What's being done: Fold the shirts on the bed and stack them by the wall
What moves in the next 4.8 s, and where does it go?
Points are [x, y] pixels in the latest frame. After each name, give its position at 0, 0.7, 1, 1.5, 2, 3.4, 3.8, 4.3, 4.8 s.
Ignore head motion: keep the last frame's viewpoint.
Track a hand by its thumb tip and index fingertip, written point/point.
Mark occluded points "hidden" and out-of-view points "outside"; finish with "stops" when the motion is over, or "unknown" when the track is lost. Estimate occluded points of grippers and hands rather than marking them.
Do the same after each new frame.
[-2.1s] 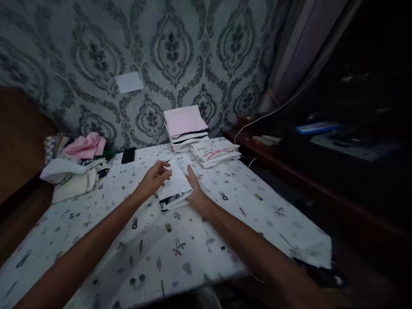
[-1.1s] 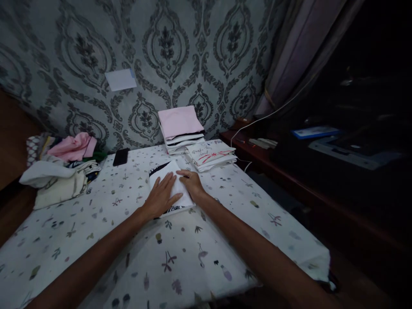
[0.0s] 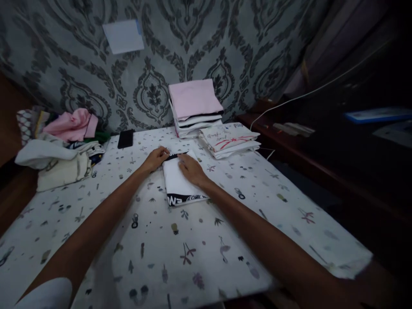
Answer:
white shirt with black lettered bands: [183, 179] [183, 181] [185, 181] [190, 182] [188, 182] [239, 131] [231, 134] stops
left hand: [168, 155]/[169, 155] [172, 205]/[168, 205] [170, 209]/[165, 211] [175, 181]/[165, 185] [173, 186]/[169, 183] [187, 149]/[187, 147] [140, 174]/[146, 170] [49, 156]/[61, 145] [119, 159]/[118, 153]
right hand: [178, 163]/[174, 157] [175, 165]/[172, 159] [175, 166]/[173, 161] [181, 160]/[178, 153] [191, 160]/[192, 153] [214, 136]/[217, 129] [215, 141]/[211, 135] [213, 138]/[209, 140] [218, 140]/[213, 140]

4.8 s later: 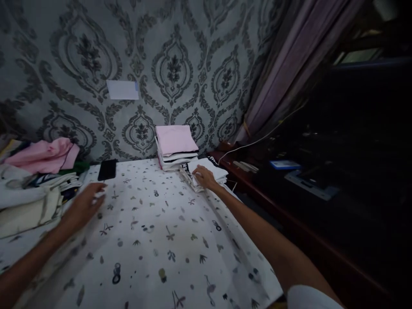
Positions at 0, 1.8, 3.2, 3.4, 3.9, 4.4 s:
white top with black French text: [16, 189] outside [136, 257] [132, 261] [123, 259] [131, 250]
left hand: [106, 195]/[104, 189] outside [112, 249]/[106, 243] [92, 244]/[91, 246] [82, 276]/[86, 254] [20, 247]/[6, 255]
right hand: [196, 175]/[193, 174] [142, 234]/[131, 231] [138, 228]/[134, 227] [136, 243]/[130, 226] [137, 266]/[137, 254] [171, 237]/[175, 238]

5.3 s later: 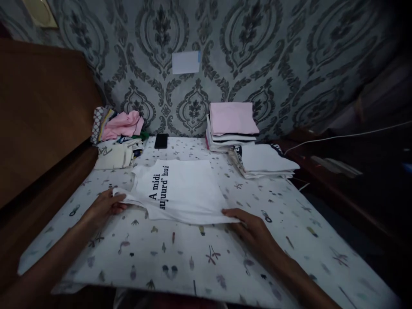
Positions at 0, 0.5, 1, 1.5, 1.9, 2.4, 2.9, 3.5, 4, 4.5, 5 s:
white top with black French text: [177, 191] [177, 196] [187, 190] [189, 196] [189, 198] [187, 195] [187, 197] [190, 199] [188, 199] [191, 196] [191, 197]
left hand: [130, 195]/[122, 194] [119, 202]/[114, 201] [196, 213]/[198, 201] [162, 213]/[165, 205] [153, 218]/[163, 218] [157, 228]/[163, 224] [180, 171]/[183, 169] [192, 171]/[195, 166] [179, 173]/[179, 164] [168, 243]/[178, 219] [160, 226]/[169, 228]
right hand: [232, 218]/[223, 213] [230, 239]/[225, 230] [202, 182]/[194, 189] [188, 192]/[186, 176] [190, 166]/[191, 168] [191, 208]/[189, 202] [192, 209]/[191, 205] [208, 206]/[203, 205] [185, 186]/[190, 175] [198, 208]/[193, 193] [220, 225]/[205, 221]

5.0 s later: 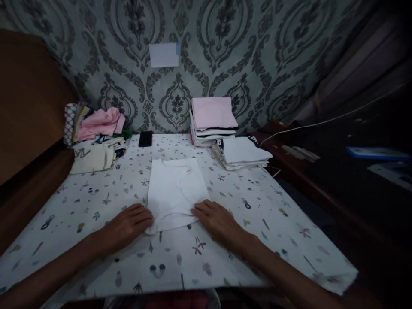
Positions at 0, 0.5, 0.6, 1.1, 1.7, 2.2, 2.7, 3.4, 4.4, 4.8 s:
white top with black French text: [176, 192] [175, 176] [174, 175] [174, 174] [175, 173] [176, 175] [175, 173] [179, 170] [176, 170] [175, 170]
left hand: [146, 225]/[155, 226] [156, 167]/[151, 168] [156, 167]/[151, 168] [161, 172]/[156, 172] [160, 174]/[154, 172] [160, 172]/[155, 173] [158, 165]/[154, 169] [159, 166]/[153, 165] [154, 182]/[154, 177] [149, 177]/[151, 175]
right hand: [205, 216]/[191, 214] [189, 171]/[190, 182] [188, 172]/[185, 183] [189, 204]/[184, 179] [185, 196]/[184, 183] [190, 176]/[192, 176] [189, 169]/[192, 167] [192, 159]/[190, 151] [155, 164]/[150, 161] [191, 163]/[188, 160]

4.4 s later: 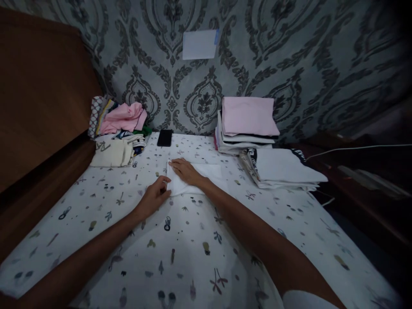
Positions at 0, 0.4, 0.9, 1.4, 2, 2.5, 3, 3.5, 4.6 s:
white top with black French text: [196, 179] [199, 181] [200, 179] [197, 179] [192, 179] [197, 180] [196, 208] [190, 209] [187, 206]
left hand: [170, 191]/[170, 184] [165, 184]/[167, 181] [183, 195]/[187, 180] [194, 189]/[198, 176] [184, 176]/[186, 165] [173, 164]/[171, 162] [152, 206]/[165, 207] [188, 190]/[191, 181] [168, 216]/[164, 181]
right hand: [172, 168]/[166, 163] [215, 175]/[211, 169] [226, 192]/[227, 191] [203, 173]/[199, 167] [195, 175]/[192, 167] [216, 169]/[214, 167] [230, 221]/[219, 223] [192, 191]/[187, 176] [200, 210]/[213, 190]

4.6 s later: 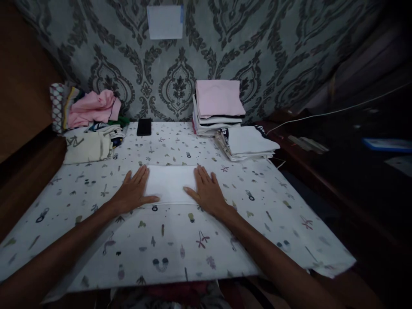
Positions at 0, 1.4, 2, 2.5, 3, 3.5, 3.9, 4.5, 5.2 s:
white top with black French text: [171, 184] [187, 186] [262, 131] [259, 138] [252, 137] stops
cream shirt with olive letters: [87, 148] [87, 148] [87, 148] [87, 148] [90, 145] [92, 151] [147, 174] [165, 177] [160, 184]
left hand: [156, 198]/[148, 168] [160, 167]/[153, 167] [238, 126]/[232, 120] [201, 147]/[201, 142] [85, 150]/[88, 150] [96, 154]/[93, 158] [110, 142]/[120, 146] [153, 190]/[152, 184] [138, 195]/[139, 188]
right hand: [184, 187]/[194, 169] [215, 175]/[218, 174] [285, 123]/[280, 120] [237, 140]/[237, 132] [232, 140]/[229, 137] [166, 177]/[160, 177] [161, 170]/[161, 165] [163, 190]/[160, 181] [176, 192]/[167, 182]

